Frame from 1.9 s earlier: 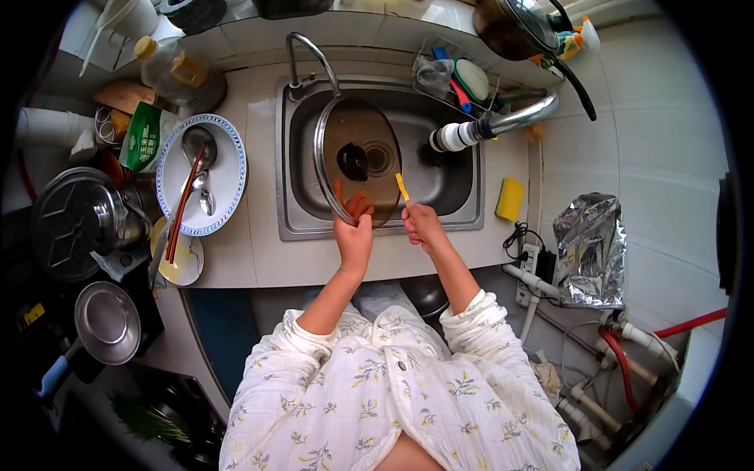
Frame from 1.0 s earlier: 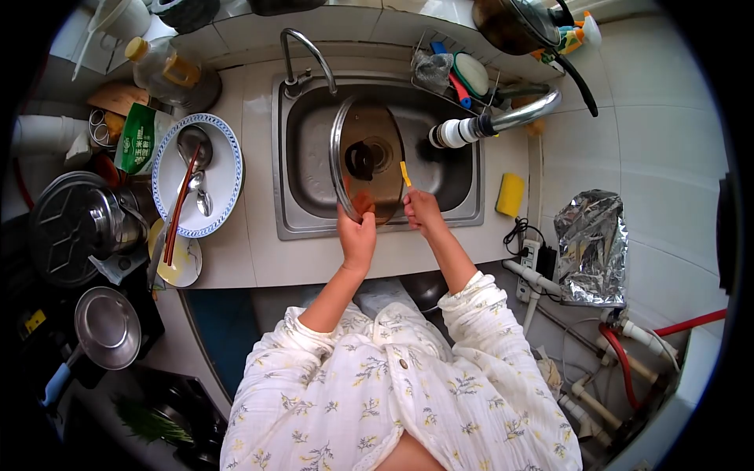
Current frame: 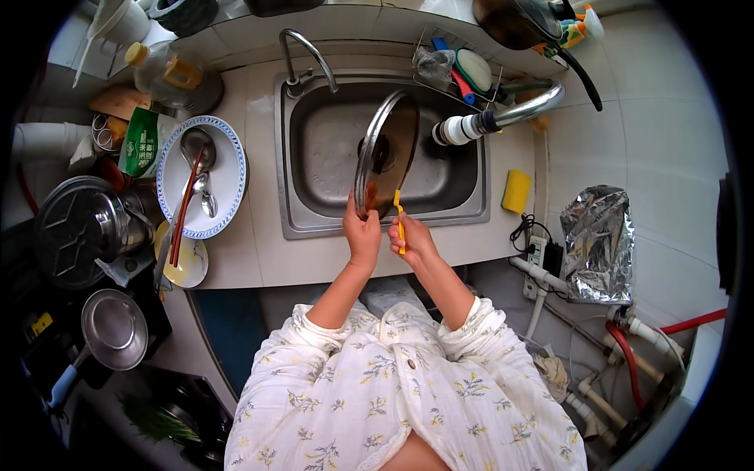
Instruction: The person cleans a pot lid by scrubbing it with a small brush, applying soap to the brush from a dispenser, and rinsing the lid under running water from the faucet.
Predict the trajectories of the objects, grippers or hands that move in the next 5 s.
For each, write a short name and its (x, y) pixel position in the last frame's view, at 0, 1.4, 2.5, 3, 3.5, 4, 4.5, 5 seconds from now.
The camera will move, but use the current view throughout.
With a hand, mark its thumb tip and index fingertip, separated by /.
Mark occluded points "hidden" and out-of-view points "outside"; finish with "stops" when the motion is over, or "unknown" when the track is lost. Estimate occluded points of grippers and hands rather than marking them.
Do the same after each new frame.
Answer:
glass pot lid with black knob: (386, 157) (369, 200) (366, 197) (371, 196) (381, 199) (364, 181) (381, 201) (345, 207)
small yellow brush: (399, 219) (416, 176) (410, 174) (420, 174) (402, 151) (422, 182) (387, 149) (413, 182)
left hand: (371, 210)/(359, 180) (342, 254)/(357, 205) (377, 253)/(351, 211) (380, 253)/(357, 209) (390, 260)/(368, 215) (378, 236)/(352, 196) (386, 257)/(364, 214) (347, 258)/(329, 217)
right hand: (403, 211)/(395, 221) (420, 192)/(412, 190) (423, 189)/(430, 195) (433, 189)/(440, 194) (416, 166)/(424, 172) (434, 195)/(441, 205) (405, 169)/(410, 177) (433, 210)/(423, 227)

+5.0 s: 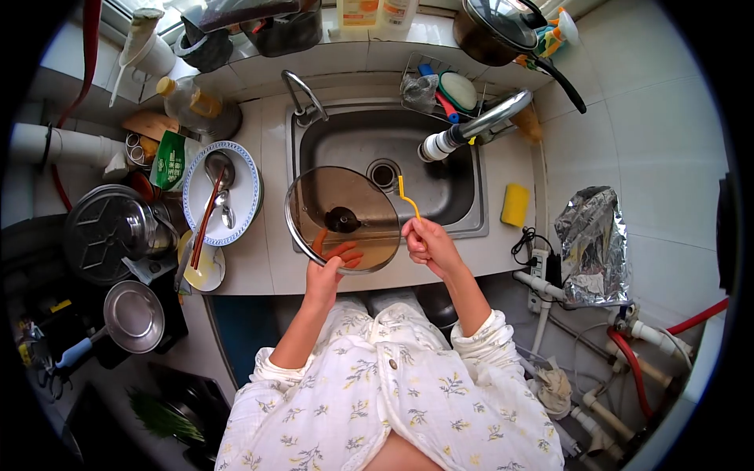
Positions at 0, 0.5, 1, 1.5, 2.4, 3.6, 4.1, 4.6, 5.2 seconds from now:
glass pot lid with black knob: (342, 219) (361, 216) (370, 205) (377, 193) (388, 168) (388, 166) (388, 166) (386, 176) (401, 166)
small yellow brush: (409, 199) (429, 200) (451, 81) (435, 32) (435, 49) stops
left hand: (341, 263)/(328, 228) (353, 259)/(343, 224) (361, 245)/(349, 215) (363, 232)/(357, 204) (369, 192)/(373, 180) (403, 159)/(415, 160) (370, 173)/(348, 167) (354, 191)/(352, 187) (357, 177)/(354, 173)
right hand: (416, 219)/(407, 235) (441, 216)/(427, 226) (474, 101)/(474, 87) (457, 64)/(454, 47) (497, 145)/(501, 132) (399, 161)/(395, 159) (422, 177)/(429, 175) (418, 178)/(419, 176) (438, 191)/(437, 181)

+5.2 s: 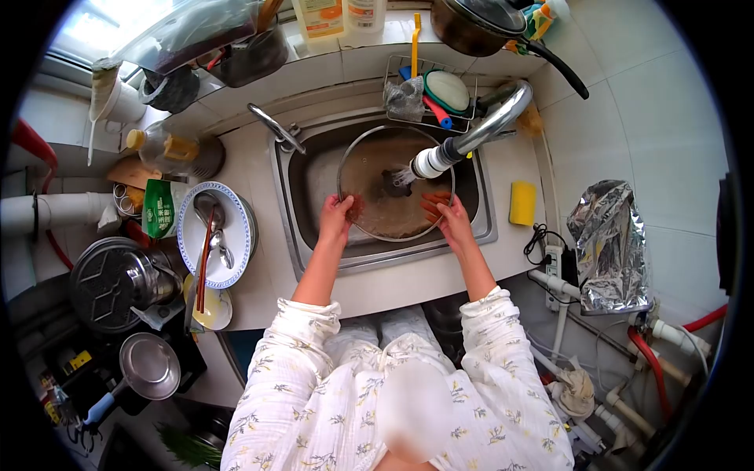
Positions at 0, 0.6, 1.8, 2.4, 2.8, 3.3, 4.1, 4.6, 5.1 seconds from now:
glass pot lid with black knob: (396, 184) (360, 212) (378, 200) (374, 198) (384, 199) (398, 187) (393, 185) (395, 172) (416, 171)
left hand: (351, 199)/(347, 195) (330, 224)/(339, 211) (372, 237)/(385, 219) (334, 201)/(340, 196) (345, 200)/(350, 200) (419, 223)/(422, 204) (435, 207)/(431, 184) (379, 220)/(366, 196) (367, 189)/(376, 189)
right hand: (439, 203)/(437, 192) (412, 232)/(412, 218) (412, 203)/(411, 199) (425, 202)/(418, 200) (426, 202)/(423, 195) (420, 193)/(421, 183) (420, 185)/(413, 180) (427, 186)/(431, 173) (439, 207)/(444, 192)

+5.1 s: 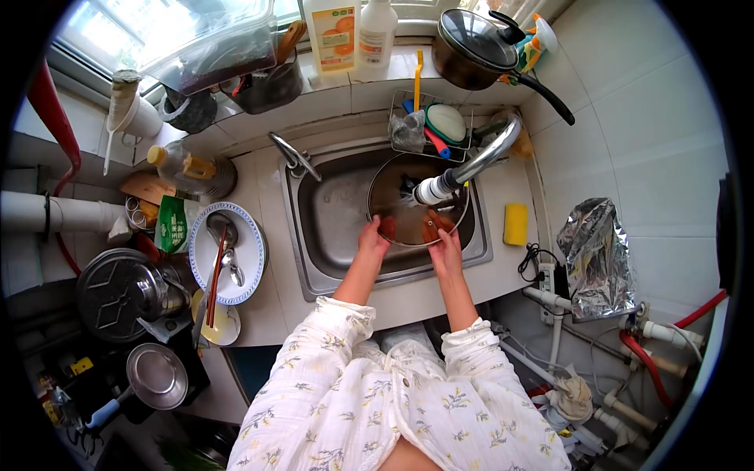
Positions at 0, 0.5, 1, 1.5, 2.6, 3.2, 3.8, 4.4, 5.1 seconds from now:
glass pot lid with black knob: (417, 198) (418, 219) (404, 220) (378, 220) (374, 215) (380, 224) (379, 226) (375, 220) (371, 213)
small yellow brush: (417, 81) (417, 81) (417, 81) (417, 81) (475, 161) (411, 240) (417, 240) (412, 234) (407, 229)
left hand: (372, 214)/(380, 214) (365, 211)/(372, 210) (354, 211)/(361, 211) (351, 221)/(353, 212) (368, 227)/(363, 217) (371, 233)/(367, 225) (347, 230)/(349, 227) (341, 225)/(344, 219) (338, 220)/(341, 213)
right hand: (438, 230)/(443, 216) (454, 244)/(454, 234) (448, 238)/(445, 229) (447, 202)/(446, 196) (475, 190)/(476, 176) (419, 261)/(416, 257) (429, 249)/(430, 255) (420, 241)/(425, 248) (420, 234)/(423, 239)

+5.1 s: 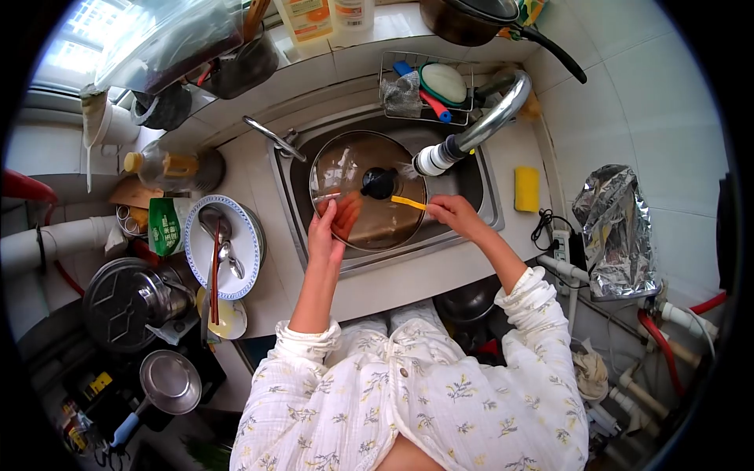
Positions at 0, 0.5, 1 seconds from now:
small yellow brush: (410, 203) (387, 201) (413, 200)
right hand: (424, 208)/(427, 213) (406, 206)/(415, 212) (429, 204)/(436, 211)

